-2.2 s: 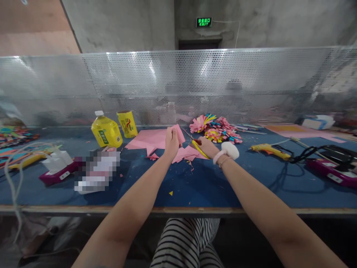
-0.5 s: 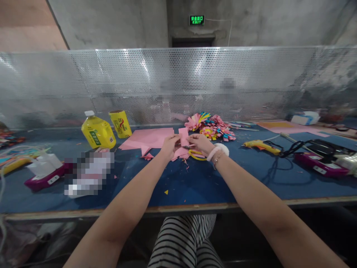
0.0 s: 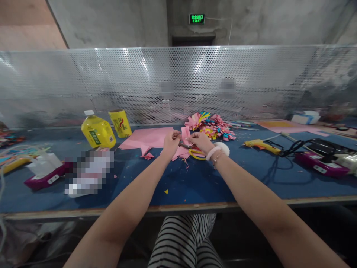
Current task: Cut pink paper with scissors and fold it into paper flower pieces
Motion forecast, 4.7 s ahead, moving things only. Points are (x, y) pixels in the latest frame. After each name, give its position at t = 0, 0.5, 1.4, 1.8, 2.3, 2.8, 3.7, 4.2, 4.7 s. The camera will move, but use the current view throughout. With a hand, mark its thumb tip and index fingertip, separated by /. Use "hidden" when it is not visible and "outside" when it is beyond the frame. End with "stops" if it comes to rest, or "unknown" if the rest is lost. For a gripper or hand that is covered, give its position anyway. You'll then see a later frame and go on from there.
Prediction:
right hand: (186, 139)/(190, 141) (184, 141)/(190, 142) (187, 141)/(187, 137) (193, 140)/(190, 137) (189, 138)/(189, 132) (189, 137)/(189, 134) stops

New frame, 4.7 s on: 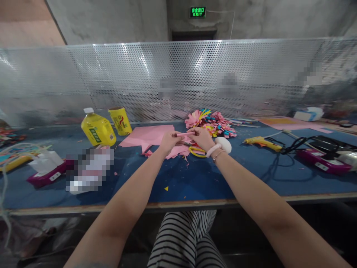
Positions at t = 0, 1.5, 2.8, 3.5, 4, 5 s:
yellow and red handled scissors: (195, 150) (195, 150) (195, 150) (195, 150) (195, 150) (203, 141)
small folded pink paper piece: (185, 137) (189, 138) (182, 132) (185, 129) (184, 130) (173, 132)
left hand: (185, 137)/(184, 136) (185, 134)/(184, 139) (179, 136)/(179, 129) (185, 136)/(184, 132) (182, 133)/(181, 134) (171, 128)/(171, 131)
right hand: (188, 135)/(187, 133) (191, 134)/(190, 132) (191, 132)/(190, 130) (191, 133)/(192, 131) (190, 137)/(189, 135) (192, 137)/(196, 141)

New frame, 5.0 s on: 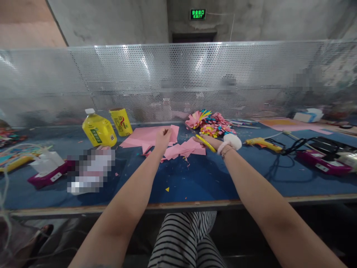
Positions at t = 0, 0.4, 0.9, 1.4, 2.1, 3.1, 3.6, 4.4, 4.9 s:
yellow and red handled scissors: (203, 142) (199, 142) (199, 142) (198, 142) (198, 141) (198, 143) (198, 142) (198, 148) (197, 150)
small folded pink paper piece: (173, 133) (176, 134) (177, 134) (177, 134) (177, 133) (178, 134) (178, 135) (177, 136) (183, 136)
left hand: (171, 129)/(172, 132) (174, 130)/(174, 132) (175, 130)/(176, 133) (176, 131)/(176, 135) (176, 130)/(175, 133) (179, 130)/(176, 135) (179, 131)/(177, 135) (176, 131)/(176, 132) (181, 132)/(180, 134)
right hand: (192, 138)/(196, 142) (189, 141)/(195, 144) (189, 140)/(195, 144) (190, 141)/(191, 146) (191, 142)/(189, 142) (193, 143)/(190, 144) (192, 140)/(196, 147) (193, 141)/(196, 141) (185, 138)/(188, 142)

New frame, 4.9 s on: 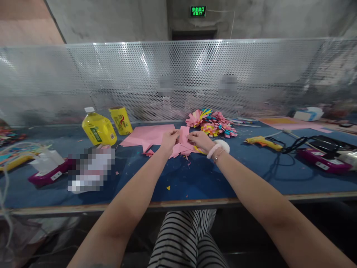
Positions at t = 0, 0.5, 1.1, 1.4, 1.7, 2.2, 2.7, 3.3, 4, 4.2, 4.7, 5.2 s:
left hand: (182, 131)/(181, 133) (189, 135)/(186, 136) (185, 137)/(183, 133) (183, 137)/(182, 134) (183, 136)/(182, 134) (183, 136)/(182, 134) (181, 135)/(180, 135) (181, 139)/(182, 134) (181, 132)/(180, 130) (180, 133)/(180, 131) (181, 133)/(182, 131) (183, 131)/(184, 129)
right hand: (186, 136)/(188, 140) (184, 138)/(190, 142) (188, 137)/(192, 136) (190, 137)/(192, 135) (191, 136)/(191, 134) (191, 135)/(190, 133) (192, 137)/(189, 133) (194, 133)/(190, 132) (192, 133)/(189, 130) (189, 135)/(188, 131) stops

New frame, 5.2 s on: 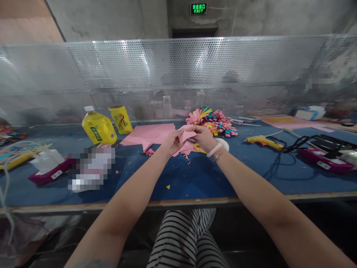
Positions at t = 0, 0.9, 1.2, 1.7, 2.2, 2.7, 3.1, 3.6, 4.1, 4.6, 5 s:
right hand: (188, 135)/(186, 130) (189, 134)/(188, 130) (189, 134)/(189, 130) (188, 134)/(187, 131) (189, 133)/(189, 130) (189, 135)/(192, 132) (191, 131)/(191, 130) (190, 133)/(192, 134) (191, 133)/(189, 129) (192, 131)/(191, 131) (192, 127)/(193, 129)

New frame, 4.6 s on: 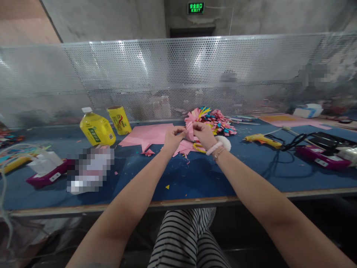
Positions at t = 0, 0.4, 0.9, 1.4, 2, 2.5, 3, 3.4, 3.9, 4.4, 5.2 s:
left hand: (188, 131)/(187, 131) (187, 130)/(187, 129) (187, 130)/(185, 128) (187, 129)/(187, 125) (188, 130)/(187, 128) (187, 129)/(186, 123) (185, 127)/(184, 126) (186, 127)/(183, 126) (185, 128)/(184, 128) (189, 132)/(188, 133) (190, 136)/(189, 134)
right hand: (190, 130)/(190, 131) (191, 127)/(191, 129) (191, 128)/(191, 128) (191, 126)/(190, 125) (191, 126)/(188, 126) (191, 126)/(187, 123) (188, 127)/(183, 125) (188, 127)/(183, 125) (188, 128)/(183, 127) (186, 129)/(186, 129) (191, 127)/(188, 126)

